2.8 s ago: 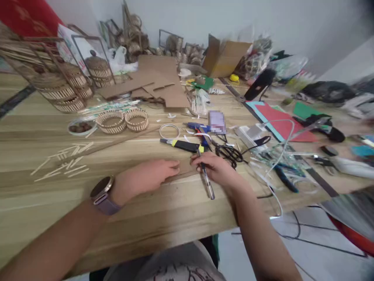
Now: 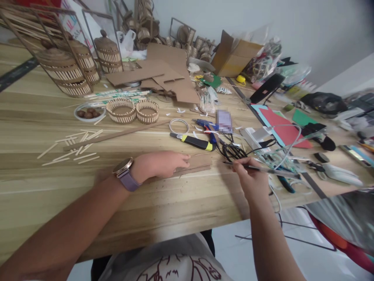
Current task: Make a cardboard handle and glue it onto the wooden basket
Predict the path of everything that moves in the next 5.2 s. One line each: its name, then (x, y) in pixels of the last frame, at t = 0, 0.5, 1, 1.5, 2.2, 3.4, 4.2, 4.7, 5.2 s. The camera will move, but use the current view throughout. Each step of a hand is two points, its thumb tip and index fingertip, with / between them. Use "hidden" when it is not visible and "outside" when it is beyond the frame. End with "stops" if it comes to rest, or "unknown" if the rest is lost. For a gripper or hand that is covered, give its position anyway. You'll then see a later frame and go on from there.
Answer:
black and clear pen: (257, 168) (211, 174) (243, 166) (213, 173) (232, 167) (211, 182) (206, 184) (206, 183) (205, 193)
long straight-edged cardboard strip: (192, 162) (192, 162) (192, 162) (192, 162) (192, 162) (161, 168) stops
left hand: (171, 166)/(190, 169) (175, 167)/(195, 168) (170, 166)/(189, 169) (173, 166)/(192, 170) (172, 167)/(189, 170) (134, 175)/(155, 173) (134, 177)/(153, 176) (133, 177)/(153, 175) (135, 173)/(156, 173)
right hand: (232, 163)/(233, 165) (190, 171)/(191, 175) (222, 163)/(223, 167) (193, 171)/(194, 175) (212, 165)/(212, 169) (198, 168)/(192, 163) (197, 171)/(191, 163) (197, 171)/(190, 164) (179, 175)/(173, 166)

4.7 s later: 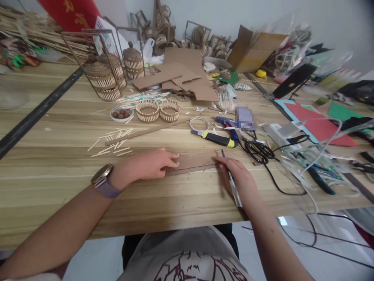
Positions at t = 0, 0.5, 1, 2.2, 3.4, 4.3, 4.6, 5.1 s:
black and clear pen: (231, 179) (235, 185) (200, 177) (213, 172) (221, 172) (216, 173) stops
long straight-edged cardboard strip: (187, 162) (186, 161) (186, 161) (186, 161) (183, 163) (179, 164) stops
left hand: (161, 169)/(178, 170) (163, 166)/(181, 168) (164, 168)/(177, 173) (161, 165)/(181, 168) (160, 174)/(168, 169) (152, 183)/(164, 166) (152, 181)/(164, 166) (153, 175)/(162, 172)
right hand: (221, 167)/(213, 160) (207, 168)/(200, 160) (178, 175)/(174, 174) (199, 171)/(197, 161) (209, 165)/(207, 160) (205, 166)/(202, 164) (204, 168)/(201, 165) (205, 165)/(202, 162)

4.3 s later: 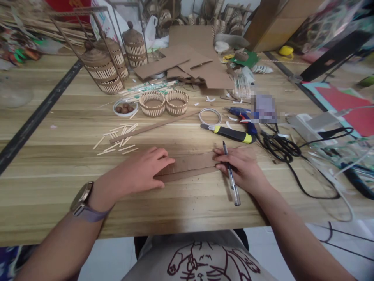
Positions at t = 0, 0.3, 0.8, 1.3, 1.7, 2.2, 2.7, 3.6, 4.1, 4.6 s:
black and clear pen: (230, 173) (229, 175) (229, 172) (238, 167) (239, 169) stops
left hand: (159, 182)/(172, 164) (160, 180)/(171, 164) (160, 174)/(170, 171) stops
right hand: (217, 165)/(213, 163) (216, 167)/(213, 164) (216, 164)/(213, 160) (223, 156)/(223, 151) (223, 162)/(222, 154) (224, 163)/(223, 157) stops

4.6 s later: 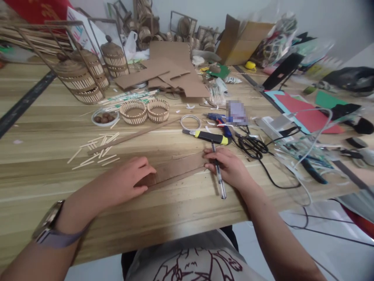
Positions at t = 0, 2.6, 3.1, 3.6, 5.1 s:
black and clear pen: (218, 170) (212, 177) (238, 167) (215, 177) (194, 145)
right hand: (206, 165)/(203, 160) (186, 176)/(183, 178) (210, 166)/(208, 167) (189, 175)/(186, 177) (189, 141)/(182, 144)

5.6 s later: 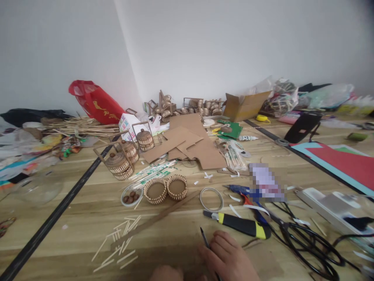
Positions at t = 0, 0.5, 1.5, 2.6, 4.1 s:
black and clear pen: (211, 254) outside (236, 270) outside outside
right hand: (208, 253)/(199, 252) (204, 254)/(201, 262) (206, 251)/(198, 239) outside outside

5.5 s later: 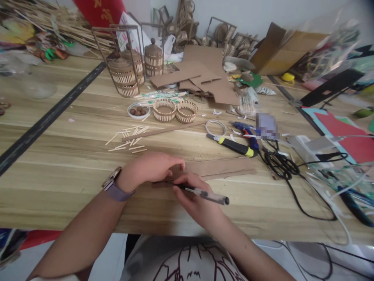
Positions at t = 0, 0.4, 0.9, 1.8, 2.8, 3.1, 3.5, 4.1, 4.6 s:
black and clear pen: (198, 192) (248, 185) (303, 187) (219, 145) stops
yellow and black utility knife: (233, 145) (233, 145) (233, 145) (233, 145) (228, 143) (236, 141) (248, 146) (238, 155) (237, 159)
long straight-edged cardboard strip: (202, 168) (202, 168) (202, 168) (203, 166) (213, 147) stops
long brown cardboard piece: (204, 178) (204, 178) (204, 178) (201, 179) (207, 173) (208, 163) stops
left hand: (168, 173)/(179, 171) (169, 173)/(180, 170) (169, 172)/(179, 170) (177, 173)/(177, 168) (193, 185)/(195, 176) (195, 184)/(197, 174) (189, 171)/(194, 163) stops
right hand: (177, 187)/(174, 188) (215, 178)/(214, 182) (255, 173)/(257, 175) (212, 170)/(212, 158) (224, 148)/(223, 141) (231, 141)/(228, 136) (250, 132)/(239, 135) (232, 144)/(226, 141) (229, 151)/(222, 139)

